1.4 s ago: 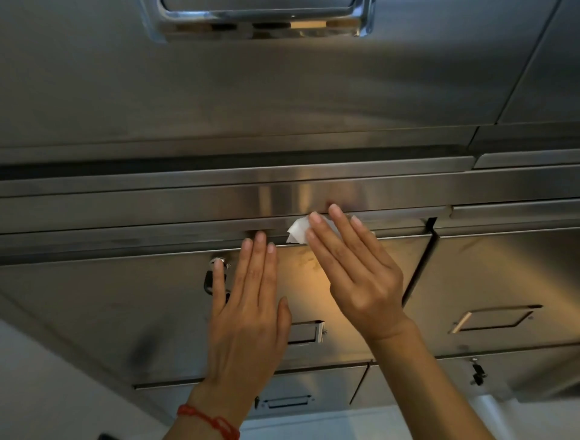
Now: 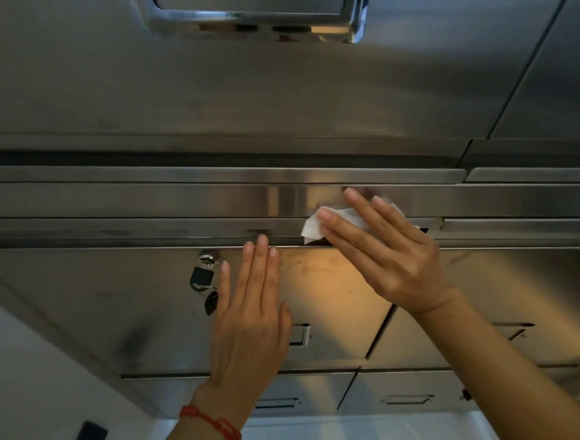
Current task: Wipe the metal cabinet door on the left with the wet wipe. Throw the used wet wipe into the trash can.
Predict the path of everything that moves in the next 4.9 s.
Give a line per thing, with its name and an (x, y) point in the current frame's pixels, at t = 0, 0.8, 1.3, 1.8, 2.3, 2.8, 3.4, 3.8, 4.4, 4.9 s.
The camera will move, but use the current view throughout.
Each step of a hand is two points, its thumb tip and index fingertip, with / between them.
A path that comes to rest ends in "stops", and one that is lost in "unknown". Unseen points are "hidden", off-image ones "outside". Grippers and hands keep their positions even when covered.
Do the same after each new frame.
white wet wipe: (333, 222) (348, 227) (409, 224) (393, 226) (332, 234) (341, 241) (455, 267) outside hidden hidden
left hand: (280, 296)/(265, 246) (281, 294)/(264, 246) (279, 293)/(264, 246) (282, 294)/(265, 246) (279, 301)/(265, 247) (301, 312)/(294, 252) (386, 320)/(376, 243) outside/(543, 222) unknown
right hand: (343, 224)/(325, 211) (360, 230)/(342, 218) (417, 224)/(394, 212) (396, 228)/(373, 215) (360, 242)/(341, 226) (376, 265)/(356, 241) (526, 309)/(485, 267) unknown

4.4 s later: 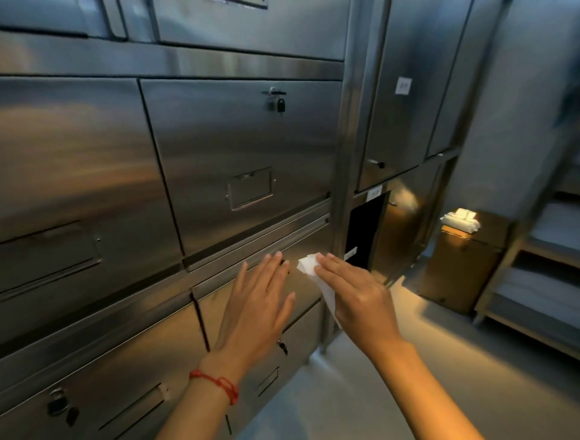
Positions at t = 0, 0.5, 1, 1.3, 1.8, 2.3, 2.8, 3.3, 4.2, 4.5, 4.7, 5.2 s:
white wet wipe: (313, 270) (482, 262) outside outside outside outside outside outside outside outside outside outside
left hand: (291, 290)/(286, 268) (472, 268)/(465, 232) outside outside outside outside outside outside outside outside outside outside
right hand: (332, 291)/(319, 269) (506, 292)/(497, 265) outside outside outside outside outside outside outside outside outside outside

